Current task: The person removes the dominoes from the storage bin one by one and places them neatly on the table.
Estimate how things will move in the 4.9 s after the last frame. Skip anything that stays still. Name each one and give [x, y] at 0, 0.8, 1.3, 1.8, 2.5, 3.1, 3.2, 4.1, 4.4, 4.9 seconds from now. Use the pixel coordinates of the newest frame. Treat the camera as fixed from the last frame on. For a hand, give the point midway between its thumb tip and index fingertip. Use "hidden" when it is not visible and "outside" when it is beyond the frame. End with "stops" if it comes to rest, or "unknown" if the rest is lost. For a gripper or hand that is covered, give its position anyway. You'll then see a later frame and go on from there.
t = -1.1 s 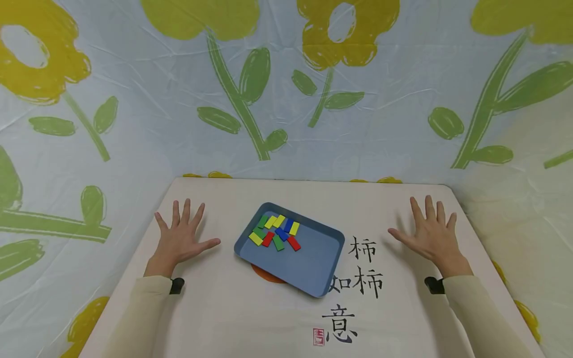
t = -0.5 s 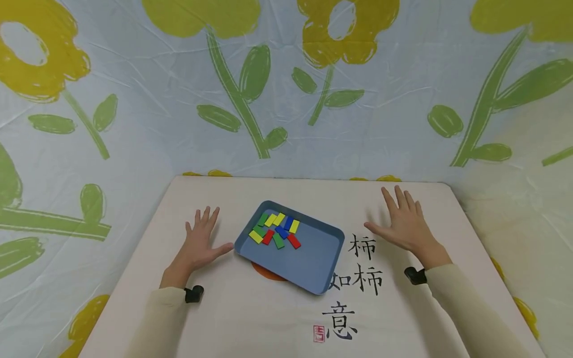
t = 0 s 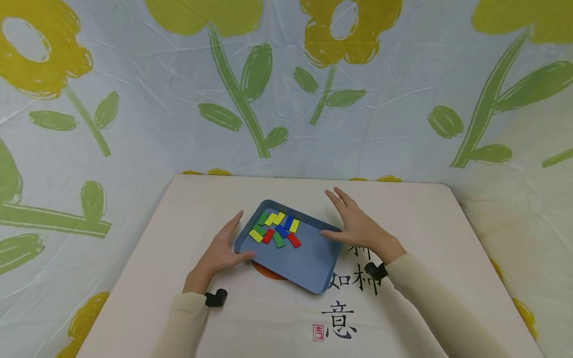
red domino: [294, 241] [294, 241] [290, 242] [288, 242] [297, 234] [333, 210] [336, 210] [341, 214] stops
right hand: [325, 213] [290, 235] [287, 243] [286, 246] [295, 238] [332, 213] [335, 213] [340, 217] [337, 212] [305, 211]

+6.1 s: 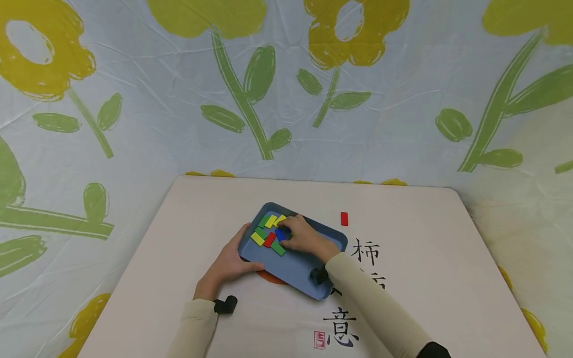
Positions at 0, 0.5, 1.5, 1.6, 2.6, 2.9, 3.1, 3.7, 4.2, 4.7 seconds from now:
blue domino: [280, 235] [283, 234] [293, 222] [296, 221] [330, 215] [338, 215] [343, 216] [352, 218] stops
right hand: [278, 236] [280, 235] [293, 223] [295, 222] [330, 216] [339, 216] [343, 217] [353, 219] stops

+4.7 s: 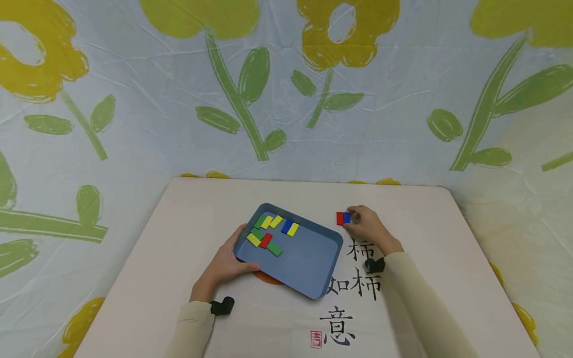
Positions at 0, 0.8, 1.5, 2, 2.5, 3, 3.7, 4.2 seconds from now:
right hand: [347, 219] [345, 224] [305, 228] [278, 243] [269, 251] stops

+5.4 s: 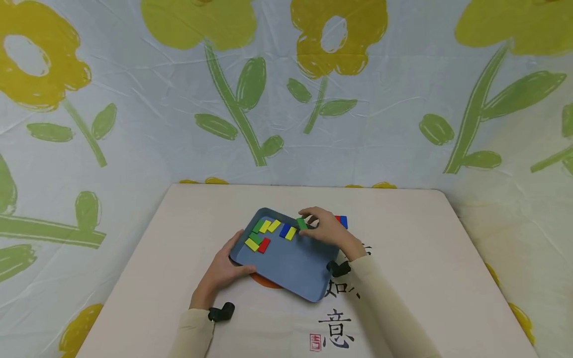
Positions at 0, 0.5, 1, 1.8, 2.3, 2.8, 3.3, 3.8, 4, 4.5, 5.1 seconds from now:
green domino: [302, 224] [326, 217] [343, 217] [351, 220] stops
right hand: [300, 224] [325, 217] [342, 218] [351, 221] [351, 222] [350, 220] [319, 216] [279, 233] [268, 241] [264, 247] [262, 248]

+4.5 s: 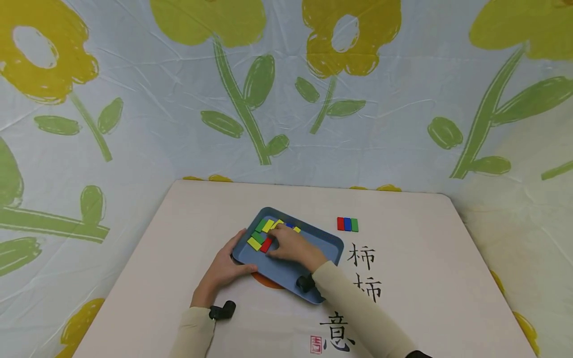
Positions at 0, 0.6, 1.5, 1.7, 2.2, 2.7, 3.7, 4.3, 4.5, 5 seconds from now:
red domino: [266, 245] [265, 246] [286, 231] [301, 224] [343, 220] [364, 223] stops
right hand: [267, 246] [265, 248] [286, 234] [302, 227] [344, 223] [367, 225] [365, 227] [365, 225] [364, 221] [328, 216]

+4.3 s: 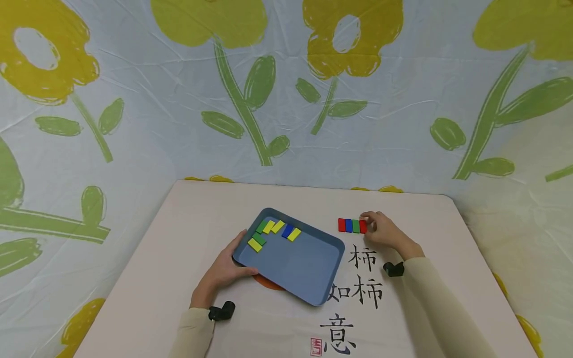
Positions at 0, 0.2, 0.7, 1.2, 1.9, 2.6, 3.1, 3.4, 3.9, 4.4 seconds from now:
yellow domino: [294, 235] [294, 235] [294, 235] [294, 235] [291, 236] [291, 238] [301, 234] [317, 229] [342, 222] [363, 224]
right hand: [366, 226] [365, 222] [329, 218] [301, 244] [291, 243] [289, 241] [300, 238] [316, 232] [344, 225] [364, 226]

